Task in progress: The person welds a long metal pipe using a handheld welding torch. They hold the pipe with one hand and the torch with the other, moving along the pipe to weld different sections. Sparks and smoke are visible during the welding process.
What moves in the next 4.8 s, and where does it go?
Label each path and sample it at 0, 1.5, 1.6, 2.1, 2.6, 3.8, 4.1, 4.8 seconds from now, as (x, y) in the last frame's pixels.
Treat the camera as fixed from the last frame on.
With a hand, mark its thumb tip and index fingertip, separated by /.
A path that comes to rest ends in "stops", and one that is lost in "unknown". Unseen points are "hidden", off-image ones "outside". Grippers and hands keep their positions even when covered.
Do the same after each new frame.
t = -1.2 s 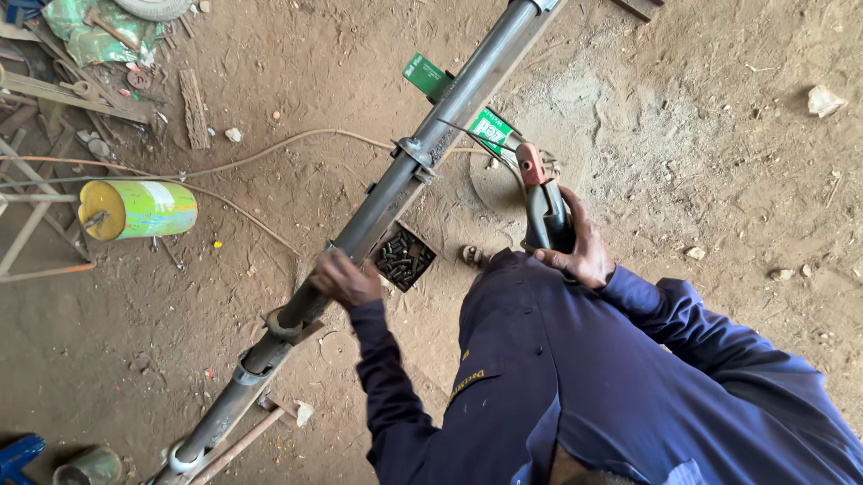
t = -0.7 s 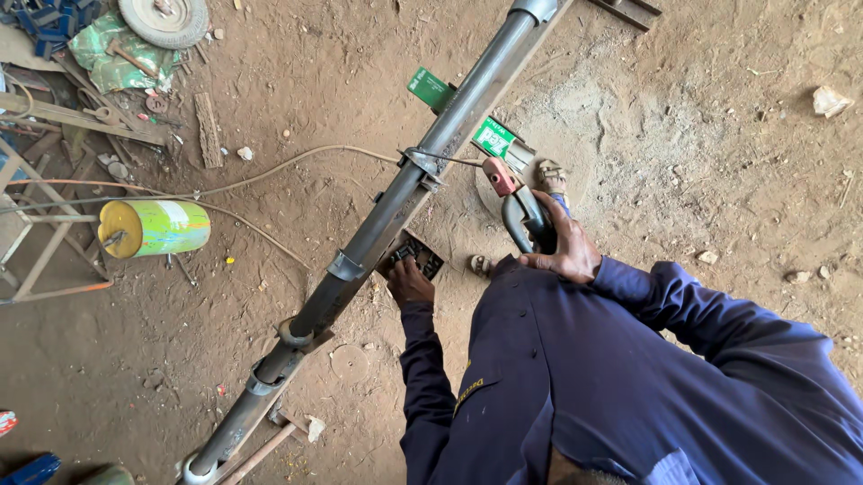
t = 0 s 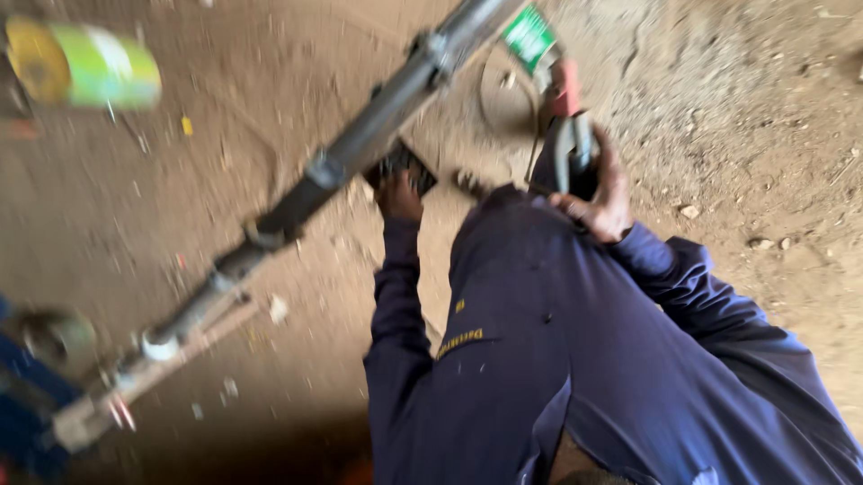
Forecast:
welding electrode holder with red tip: (570, 132) (576, 141) (577, 140) (580, 138) (579, 140) (576, 137) (550, 135) (515, 117)
left hand: (415, 186)/(406, 172) (391, 177)/(379, 168) (389, 173)/(378, 164) (385, 173)/(382, 167) (390, 174)/(389, 168) (379, 92)/(380, 88) (355, 104)/(352, 98) (323, 184)/(298, 180)
right hand: (553, 201)/(595, 126) (560, 206)/(602, 131) (560, 207)/(605, 131) (561, 204)/(604, 129) (559, 204)/(601, 129) (558, 202)/(602, 120) (553, 206)/(570, 106) (535, 188)/(535, 86)

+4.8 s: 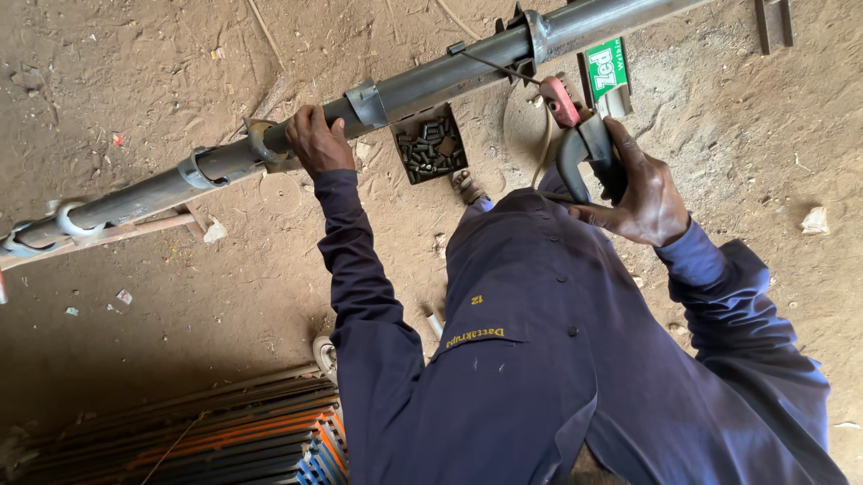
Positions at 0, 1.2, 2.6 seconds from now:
welding electrode holder with red tip: (583, 139) (580, 136) (667, 72)
left hand: (341, 122)/(318, 107) (343, 119)/(317, 106) (569, 193)/(558, 195)
right hand: (571, 213)/(616, 118) (568, 207)/(610, 110) (676, 151)/(698, 35)

